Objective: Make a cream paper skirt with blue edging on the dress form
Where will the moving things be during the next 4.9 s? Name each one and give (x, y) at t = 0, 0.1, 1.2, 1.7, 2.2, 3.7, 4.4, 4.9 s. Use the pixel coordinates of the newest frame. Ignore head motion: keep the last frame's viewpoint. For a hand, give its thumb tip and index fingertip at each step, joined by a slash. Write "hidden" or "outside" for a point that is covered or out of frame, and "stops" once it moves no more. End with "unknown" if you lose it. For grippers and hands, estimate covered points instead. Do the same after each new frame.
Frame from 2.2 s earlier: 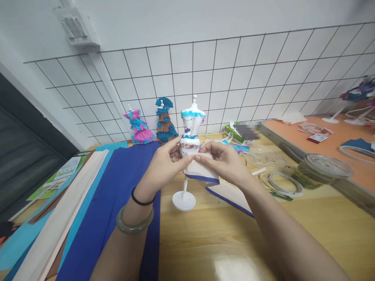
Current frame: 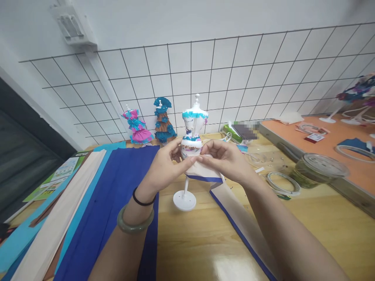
small white dress form with turquoise-trimmed bodice: (192, 143) (192, 143) (176, 140) (180, 138) (188, 142) (190, 143) stops
cream paper strip with blue edging: (211, 175) (211, 175) (209, 203) (199, 188) (207, 180) (212, 179) (215, 180) (212, 178)
left hand: (198, 159)/(195, 142) (199, 159)/(196, 143) (185, 146)/(180, 138) (186, 151)/(182, 138) (194, 159)/(193, 142) (195, 161)/(194, 145) (198, 163)/(198, 146) (200, 159)/(198, 145)
right hand: (196, 161)/(202, 157) (196, 161)/(202, 157) (191, 174)/(183, 178) (202, 157)/(195, 148) (196, 163)/(202, 167) (198, 161)/(199, 164) (198, 163)/(200, 165) (198, 162)/(199, 161)

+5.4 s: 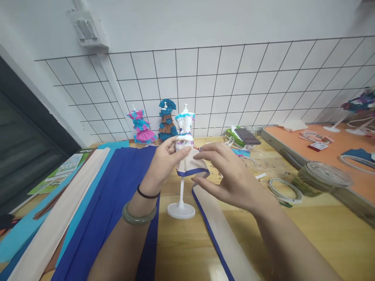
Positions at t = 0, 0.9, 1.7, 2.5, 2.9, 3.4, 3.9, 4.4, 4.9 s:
small white dress form with turquoise-trimmed bodice: (185, 140) (188, 144) (194, 146) (190, 141) (193, 142) (194, 143) (192, 143) (189, 145) (181, 142)
cream paper strip with blue edging: (202, 192) (194, 193) (212, 191) (206, 183) (214, 184) (213, 182) (213, 180) (209, 177) (189, 167)
left hand: (192, 148)/(188, 138) (193, 158)/(194, 143) (199, 163)/(197, 138) (194, 162)/(190, 135) (196, 164)/(195, 138) (197, 165)/(196, 139) (197, 163)/(193, 141) (196, 157)/(192, 145) (189, 147)/(184, 144)
right hand: (197, 176)/(195, 160) (204, 158)/(198, 155) (194, 165)/(203, 170) (199, 172)/(199, 172) (201, 167)/(196, 169) (201, 163)/(200, 167) (200, 161)/(201, 167) (198, 161)/(205, 161) (199, 168)/(190, 169)

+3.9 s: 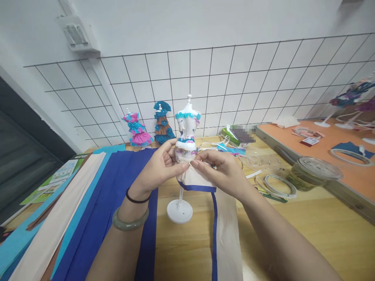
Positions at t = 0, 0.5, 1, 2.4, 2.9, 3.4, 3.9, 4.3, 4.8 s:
small white dress form with turquoise-trimmed bodice: (186, 145) (183, 146) (175, 144) (187, 152) (188, 149) (194, 153) (203, 150) (214, 139) (214, 136)
cream paper strip with blue edging: (207, 181) (203, 178) (184, 169) (191, 188) (193, 182) (200, 187) (211, 188) (216, 174) (216, 168)
left hand: (191, 164)/(187, 143) (190, 159)/(186, 146) (183, 149)/(179, 145) (187, 168)/(189, 149) (187, 157)/(191, 146) (180, 147)/(193, 149) (187, 149)/(197, 150) (192, 156)/(193, 145) (199, 163)/(198, 154)
right hand: (194, 162)/(196, 168) (192, 162)/(199, 162) (193, 169)/(184, 170) (188, 178)/(194, 179) (189, 166)/(186, 161) (198, 168)/(189, 162) (209, 165)/(204, 164) (214, 154)/(210, 149) (213, 150)/(209, 144)

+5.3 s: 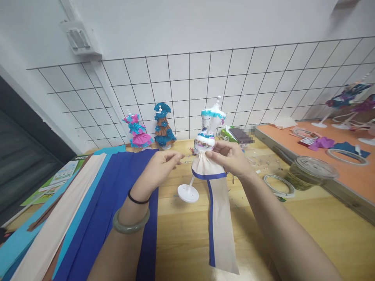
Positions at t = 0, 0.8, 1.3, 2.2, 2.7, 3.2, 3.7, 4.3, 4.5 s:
small white dress form with turquoise-trimmed bodice: (206, 140) (194, 145) (193, 146) (188, 143) (189, 143) (188, 143) (191, 143) (192, 143) (194, 142)
cream paper strip with blue edging: (211, 169) (202, 173) (199, 174) (200, 171) stops
left hand: (184, 154)/(187, 158) (200, 160)/(191, 143) (196, 161)/(189, 145) (192, 156)/(184, 140) (194, 160)/(187, 140) (193, 160)/(187, 141) (195, 160)/(190, 142) (196, 160)/(192, 142) (197, 159)/(193, 140)
right hand: (205, 153)/(202, 149) (197, 156)/(191, 156) (199, 156)/(196, 167) (196, 161)/(194, 159) (200, 160)/(199, 164) (203, 162)/(199, 162) (200, 162)/(198, 168) (198, 161)/(200, 162) (199, 158)/(201, 161)

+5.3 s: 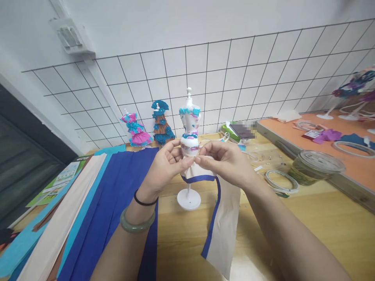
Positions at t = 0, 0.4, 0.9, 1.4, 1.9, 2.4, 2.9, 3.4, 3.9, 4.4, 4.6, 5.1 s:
small white dress form with turquoise-trimmed bodice: (190, 141) (187, 143) (175, 140) (172, 140) (176, 142) (178, 147) (182, 146) (184, 146) stops
cream paper strip with blue edging: (200, 171) (198, 171) (183, 162) (180, 161) (183, 173) (190, 180) (192, 181) (190, 180) (193, 175) stops
left hand: (194, 159)/(189, 141) (193, 158)/(187, 144) (181, 146)/(177, 144) (177, 144)/(177, 147) (179, 155)/(184, 145) (179, 159)/(179, 143) (183, 160)/(181, 139) (183, 159)/(182, 136) (185, 156)/(184, 134) (188, 160)/(186, 137) stops
right hand: (194, 162)/(200, 160) (193, 160)/(198, 159) (195, 163)/(183, 161) (185, 176)/(177, 179) (188, 166)/(183, 159) (188, 169)/(186, 164) (182, 168)/(188, 167) (182, 167)/(188, 167) (187, 160)/(190, 164) (187, 161)/(191, 164) (187, 160)/(193, 165) (193, 164)/(186, 167)

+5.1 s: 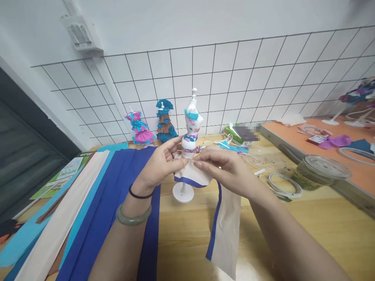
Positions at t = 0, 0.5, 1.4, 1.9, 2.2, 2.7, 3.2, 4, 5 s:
small white dress form with turquoise-trimmed bodice: (190, 143) (191, 143) (193, 144) (180, 139) (181, 140) (178, 139) (185, 144) (183, 142) (187, 142)
cream paper strip with blue edging: (196, 175) (198, 174) (199, 173) (188, 159) (188, 162) (185, 161) (192, 176) stops
left hand: (191, 160)/(189, 135) (194, 161)/(193, 137) (196, 162)/(195, 140) (187, 147)/(186, 141) (188, 147)/(187, 146) (186, 149)/(187, 143) (188, 160)/(193, 146) (186, 157)/(186, 138) (186, 158)/(184, 130)
right hand: (198, 163)/(191, 166) (197, 162)/(196, 162) (197, 161)/(200, 162) (191, 170)/(190, 159) (191, 171)/(185, 173) (194, 180)/(181, 177) (194, 161)/(193, 165) (197, 162)/(196, 169) (197, 160)/(195, 166)

